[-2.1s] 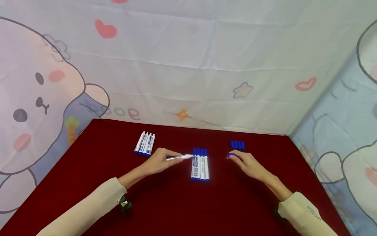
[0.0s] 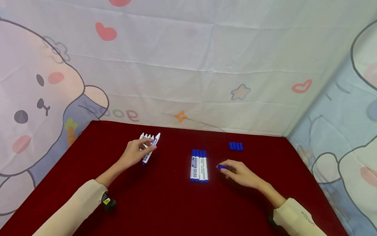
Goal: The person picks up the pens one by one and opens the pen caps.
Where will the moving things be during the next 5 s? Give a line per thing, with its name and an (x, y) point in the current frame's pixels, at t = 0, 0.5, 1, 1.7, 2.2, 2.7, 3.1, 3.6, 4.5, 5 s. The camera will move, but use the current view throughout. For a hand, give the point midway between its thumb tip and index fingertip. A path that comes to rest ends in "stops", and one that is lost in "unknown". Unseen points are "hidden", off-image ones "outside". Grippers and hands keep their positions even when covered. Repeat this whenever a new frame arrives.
white marker pen: (151, 148) (140, 141) (134, 141) stops
blue pen cap: (221, 167) (222, 168) (221, 169) (221, 170) (221, 169) (222, 168) (223, 166) (225, 170) (235, 151) (246, 140)
left hand: (156, 144) (144, 136) (139, 136) (138, 136) (139, 139) (136, 137) (143, 136) (158, 145) (165, 154) (166, 157)
right hand: (216, 166) (217, 166) (217, 167) (217, 168) (216, 168) (218, 168) (219, 166) (220, 168) (230, 151) (241, 137)

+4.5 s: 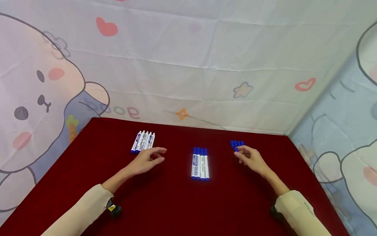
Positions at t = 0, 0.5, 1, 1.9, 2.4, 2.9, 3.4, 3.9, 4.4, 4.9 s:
blue pen cap: (237, 149) (248, 138) (246, 144) stops
left hand: (166, 152) (167, 155) (169, 156) (170, 156) (172, 156) (176, 156) (182, 150) (189, 150) (192, 155) (194, 155)
right hand: (232, 149) (242, 136) (241, 141) (244, 144) (236, 148) (221, 155) (219, 156) (220, 156) stops

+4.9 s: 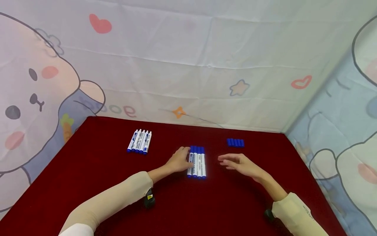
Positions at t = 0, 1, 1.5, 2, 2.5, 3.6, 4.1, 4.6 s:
white marker pen: (190, 165) (175, 158) (182, 164) (185, 161) (188, 163) (188, 160) (173, 152) (175, 157)
blue pen cap: (192, 149) (189, 155) (198, 165) (201, 162) (202, 165) (203, 161) (226, 152) (219, 156)
left hand: (190, 154) (178, 156) (186, 163) (189, 161) (192, 162) (194, 160) (179, 151) (179, 154)
right hand: (218, 157) (218, 158) (208, 157) (201, 158) (199, 165) (199, 161) (218, 153) (213, 156)

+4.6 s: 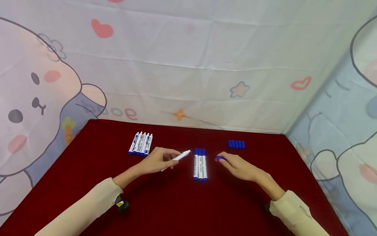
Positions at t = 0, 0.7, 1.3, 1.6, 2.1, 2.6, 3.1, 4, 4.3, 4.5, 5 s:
white marker pen: (176, 159) (159, 155) (143, 145) (135, 141) (131, 137) (132, 139) (132, 142) stops
blue pen cap: (220, 158) (222, 165) (221, 168) (221, 169) (220, 170) (220, 170) (220, 171) (221, 171) (222, 170) (222, 170) (222, 165)
left hand: (180, 156) (163, 150) (147, 141) (139, 136) (134, 130) (135, 134) (135, 136) (135, 135) (142, 134) (153, 138) (172, 154)
right hand: (215, 157) (216, 164) (217, 166) (216, 167) (216, 168) (216, 169) (216, 169) (217, 170) (218, 169) (218, 168) (218, 165)

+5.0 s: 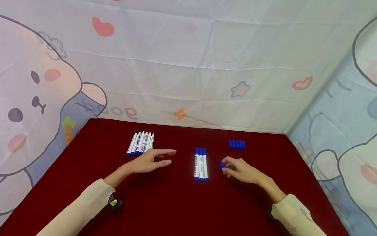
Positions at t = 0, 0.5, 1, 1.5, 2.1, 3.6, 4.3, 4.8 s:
blue pen cap: (223, 165) (231, 151) (251, 136) (249, 142) (247, 143) stops
left hand: (172, 154) (177, 162) (177, 163) (178, 163) (179, 164) (179, 163) (180, 161) (189, 157)
right hand: (219, 165) (227, 149) (245, 135) (244, 137) (242, 140) (214, 154) (215, 157) (215, 157)

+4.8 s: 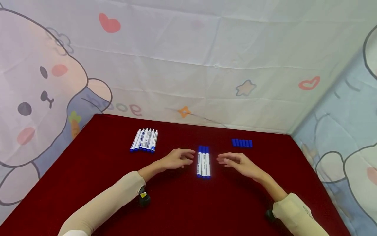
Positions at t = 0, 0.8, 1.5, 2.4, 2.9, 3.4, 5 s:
white marker pen: (199, 165) (199, 164) (183, 163) (186, 165) (189, 164) (191, 164) (180, 151)
blue pen cap: (200, 149) (200, 149) (194, 152) (202, 165) (204, 165) (205, 166) (227, 153)
left hand: (192, 155) (198, 154) (187, 157) (190, 163) (193, 163) (197, 163) (184, 151)
right hand: (218, 156) (220, 156) (221, 158) (210, 157) (202, 164) (200, 164) (220, 153)

